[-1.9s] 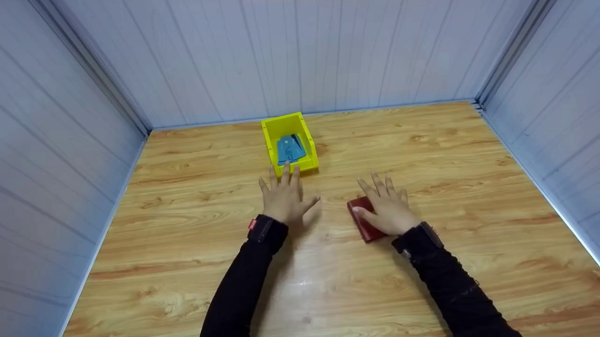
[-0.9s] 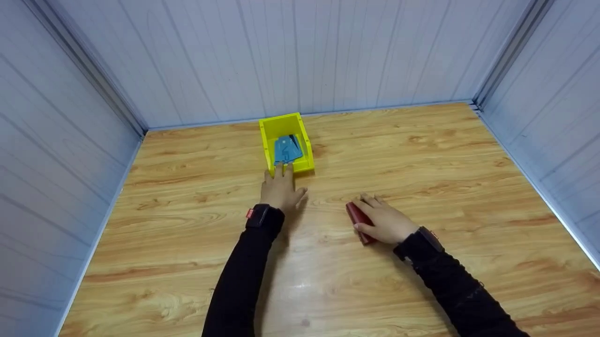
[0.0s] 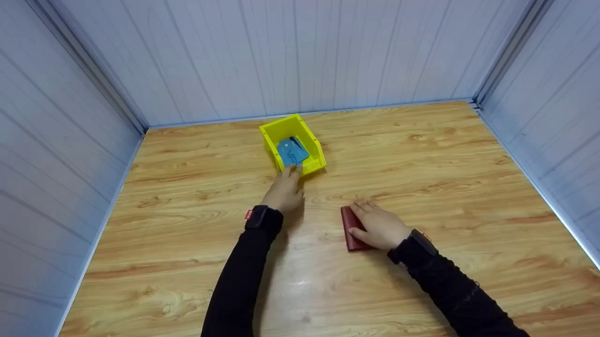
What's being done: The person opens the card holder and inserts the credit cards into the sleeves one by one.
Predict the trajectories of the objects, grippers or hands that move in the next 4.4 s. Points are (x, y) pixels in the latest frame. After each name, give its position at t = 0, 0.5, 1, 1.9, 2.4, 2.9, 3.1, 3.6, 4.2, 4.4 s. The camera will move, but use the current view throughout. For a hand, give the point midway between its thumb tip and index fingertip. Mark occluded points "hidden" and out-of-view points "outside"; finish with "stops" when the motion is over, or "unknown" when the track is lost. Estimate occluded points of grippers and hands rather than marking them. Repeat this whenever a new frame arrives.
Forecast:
yellow plastic bin: (292, 145) (300, 149) (308, 153) (321, 161) (328, 168) (333, 172) stops
red leather card holder: (358, 228) (352, 235) (345, 239) (338, 245) (335, 253) stops
left hand: (299, 175) (303, 178) (310, 183) (320, 193) (326, 201) (331, 204) (331, 204) (321, 220) (324, 250) (323, 252)
right hand: (348, 215) (341, 220) (333, 224) (324, 231) (322, 236) (322, 240) (321, 240) (337, 231) (338, 245) (336, 247)

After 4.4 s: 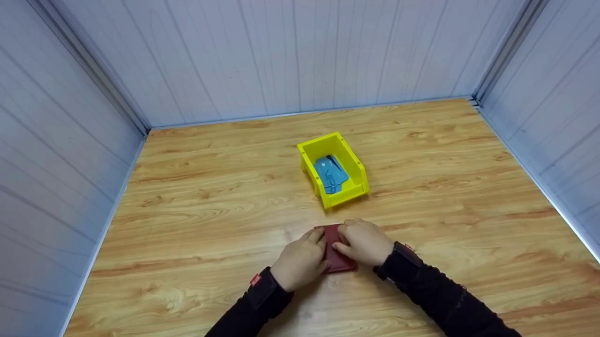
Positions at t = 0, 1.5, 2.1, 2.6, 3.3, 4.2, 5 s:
red leather card holder: (338, 248) (335, 249) (335, 248) (336, 248) (336, 245) (326, 251) (321, 250)
left hand: (324, 248) (325, 252) (324, 252) (325, 251) (349, 259) (312, 244) (300, 255)
right hand: (336, 243) (338, 242) (358, 233) (369, 239) (364, 240) stops

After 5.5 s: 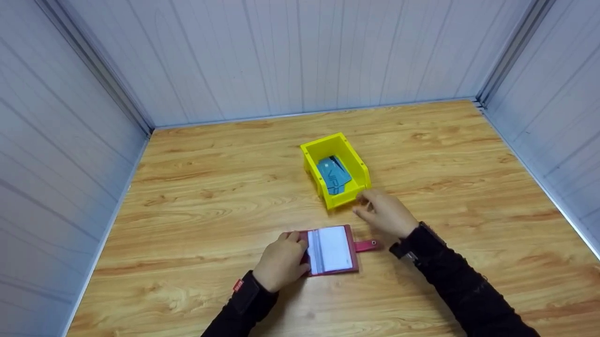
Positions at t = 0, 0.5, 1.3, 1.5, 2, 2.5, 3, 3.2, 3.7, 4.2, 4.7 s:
blue VIP card: (333, 172) (333, 172) (327, 170) (327, 170) (327, 169) (331, 170) (339, 164) (344, 169) (336, 207) (331, 228) (329, 231)
left hand: (304, 255) (305, 254) (305, 252) (305, 252) (305, 251) (304, 252) (305, 252) (304, 253) (305, 252) (305, 253) (312, 229)
right hand: (351, 207) (340, 167) (326, 176) (328, 176) (331, 177) (338, 169) (344, 162) (350, 169) (342, 209) (337, 229) (337, 231)

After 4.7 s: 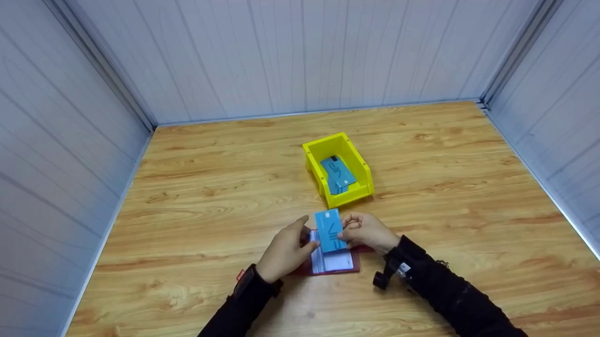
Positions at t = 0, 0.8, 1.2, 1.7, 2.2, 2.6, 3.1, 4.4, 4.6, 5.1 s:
blue VIP card: (330, 230) (328, 234) (317, 229) (308, 239) (312, 245) (313, 246) (314, 248) (313, 252) stops
left hand: (312, 228) (315, 225) (304, 219) (297, 228) (300, 234) (301, 234) (301, 236) stops
right hand: (338, 230) (335, 235) (343, 233) (344, 242) stops

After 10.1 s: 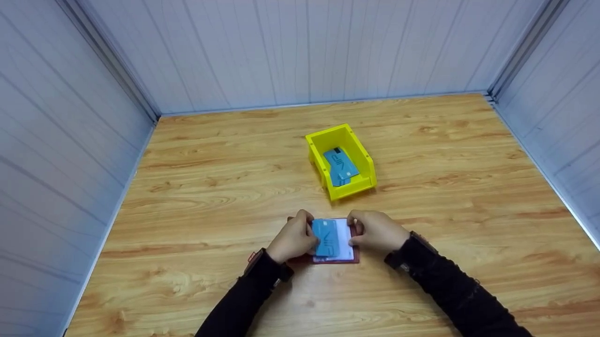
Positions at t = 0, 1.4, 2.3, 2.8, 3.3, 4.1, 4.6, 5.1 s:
blue VIP card: (325, 238) (336, 237) (341, 237) stops
blue VIP card: (342, 164) (342, 164) (342, 164) (342, 164) (342, 164) (342, 164) (329, 159) (328, 162)
left hand: (312, 229) (323, 226) (338, 240) stops
right hand: (346, 234) (348, 230) (349, 230) (346, 214) (341, 153) (332, 165) (333, 168) (333, 163)

